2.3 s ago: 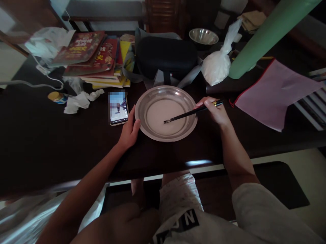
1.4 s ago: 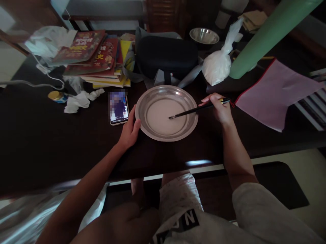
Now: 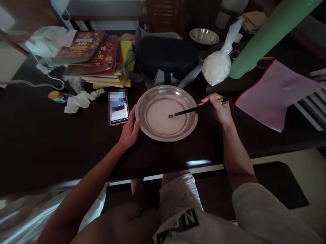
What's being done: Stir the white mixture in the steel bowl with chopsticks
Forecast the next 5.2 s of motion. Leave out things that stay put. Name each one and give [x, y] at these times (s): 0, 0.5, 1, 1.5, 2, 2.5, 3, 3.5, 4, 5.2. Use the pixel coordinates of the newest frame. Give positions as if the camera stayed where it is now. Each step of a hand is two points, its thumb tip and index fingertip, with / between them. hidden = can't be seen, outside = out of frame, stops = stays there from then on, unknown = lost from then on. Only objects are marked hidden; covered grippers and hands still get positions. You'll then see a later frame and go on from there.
black chopsticks: [199, 108] [194, 111] [199, 108] [193, 111] [198, 108] [194, 111] [198, 107] [195, 112] [197, 108] [193, 112]
right hand: [209, 97]/[201, 102] [205, 101]/[198, 106] [208, 98]/[201, 103] [206, 100]/[199, 105] [208, 97]/[201, 103] [206, 100]/[198, 105] [208, 97]/[200, 103] [206, 100]/[199, 105] [207, 98]/[200, 104] [206, 102]/[200, 109]

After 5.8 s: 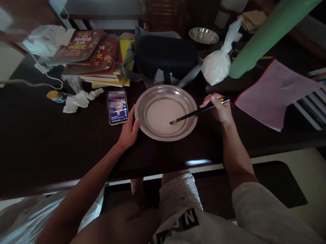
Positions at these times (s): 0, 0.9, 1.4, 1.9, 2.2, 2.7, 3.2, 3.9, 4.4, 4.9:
black chopsticks: [200, 111] [195, 110] [199, 110] [193, 108] [193, 110] [199, 108] [193, 111] [193, 109] [198, 109] [192, 109]
right hand: [210, 97]/[204, 104] [205, 100]/[204, 100] [210, 96]/[203, 103] [205, 100]/[200, 105] [205, 101]/[199, 106] [209, 96]/[203, 102] [205, 100]/[200, 105] [205, 100]/[199, 105] [208, 97]/[202, 103] [204, 101]/[199, 105]

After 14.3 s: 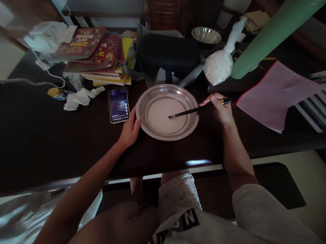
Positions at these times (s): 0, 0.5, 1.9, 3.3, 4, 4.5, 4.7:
black chopsticks: [200, 108] [193, 110] [195, 108] [197, 107] [197, 108] [194, 111] [197, 107]
right hand: [209, 97]/[203, 103] [204, 102]/[199, 106] [205, 100]/[200, 104] [206, 99]/[200, 103] [206, 99]/[199, 104] [204, 101]/[198, 107] [207, 99]/[200, 104]

